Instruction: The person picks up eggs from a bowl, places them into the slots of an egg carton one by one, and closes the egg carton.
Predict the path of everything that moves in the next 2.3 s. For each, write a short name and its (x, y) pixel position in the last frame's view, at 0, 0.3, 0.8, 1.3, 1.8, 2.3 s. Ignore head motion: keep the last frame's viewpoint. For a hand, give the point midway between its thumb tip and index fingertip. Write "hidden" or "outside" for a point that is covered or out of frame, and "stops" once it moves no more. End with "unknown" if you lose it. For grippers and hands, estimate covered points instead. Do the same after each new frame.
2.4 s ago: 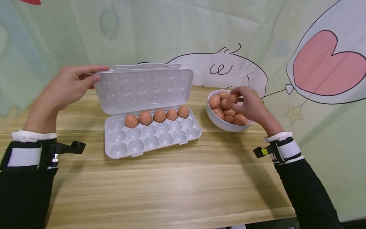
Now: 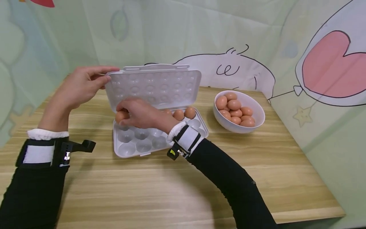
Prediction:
right hand: (115, 118) (117, 122) (118, 126) stops

